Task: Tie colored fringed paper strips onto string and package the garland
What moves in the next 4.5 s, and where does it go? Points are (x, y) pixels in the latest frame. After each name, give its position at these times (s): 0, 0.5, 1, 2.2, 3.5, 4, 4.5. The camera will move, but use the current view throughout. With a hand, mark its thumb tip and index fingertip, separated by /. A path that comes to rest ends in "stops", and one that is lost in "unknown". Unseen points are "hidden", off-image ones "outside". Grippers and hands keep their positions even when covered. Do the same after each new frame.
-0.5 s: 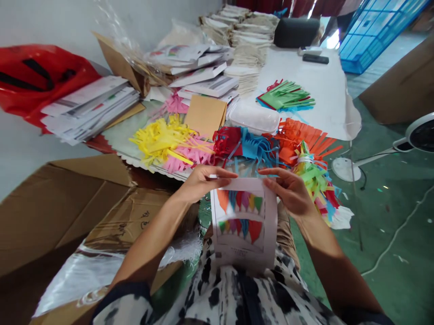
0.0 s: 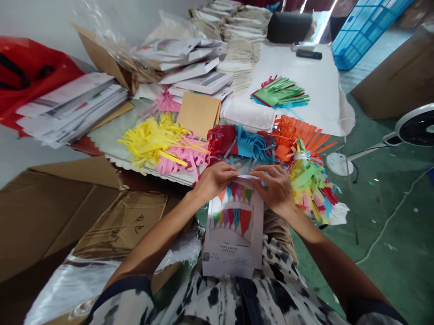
white printed tassel garland box: (234, 227) (235, 223) (239, 221) (239, 223) (181, 141) (152, 188) (182, 224)
left hand: (237, 176)/(241, 177) (233, 168)/(241, 167) (239, 163)/(239, 166) (221, 188)/(218, 176) (134, 237)/(163, 173) unknown
right hand: (252, 177)/(250, 174) (253, 168)/(249, 171) (250, 162)/(248, 165) (251, 176)/(251, 173) (238, 143)/(242, 138) (200, 220)/(200, 199) (205, 222)/(205, 221)

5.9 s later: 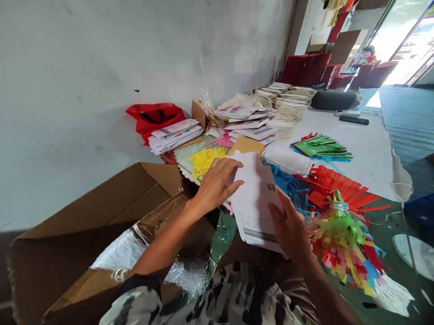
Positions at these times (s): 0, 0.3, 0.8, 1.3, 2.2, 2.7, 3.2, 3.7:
white printed tassel garland box: (255, 200) (256, 202) (258, 199) (256, 197) (256, 200) (248, 243) (256, 225) (248, 211)
left hand: (244, 182)/(243, 169) (245, 183)/(242, 178) (248, 170)/(239, 173) (248, 168)/(237, 168) (224, 171)/(226, 151) (243, 206)/(240, 209) (248, 217)/(247, 208) (244, 217)/(238, 216)
right hand: (270, 207)/(271, 187) (273, 205)/(275, 184) (272, 195)/(272, 177) (270, 190)/(269, 173) (274, 202)/(276, 189) (265, 226)/(263, 221) (270, 208)/(270, 212) (257, 204)/(257, 198)

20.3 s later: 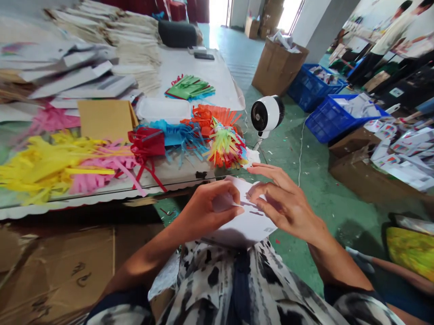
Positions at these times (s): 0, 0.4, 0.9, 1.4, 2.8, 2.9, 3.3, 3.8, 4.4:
white printed tassel garland box: (241, 215) (250, 208) (247, 206) (246, 205) (241, 216) (239, 211) (212, 185) (222, 189) (219, 192)
left hand: (245, 209)/(236, 207) (244, 211)/(235, 208) (237, 213)/(237, 212) (234, 211)/(234, 208) (234, 219)/(235, 216) (232, 216)/(231, 211) (206, 171)/(200, 173) (211, 170)/(210, 153) (211, 174)/(214, 157)
right hand: (257, 199)/(254, 203) (284, 196)/(284, 167) (254, 207)/(256, 206) (252, 202)/(251, 201) (240, 210)/(242, 216) (243, 207)/(247, 211) (244, 174)/(236, 158) (236, 168)/(237, 164) (222, 169)/(223, 173)

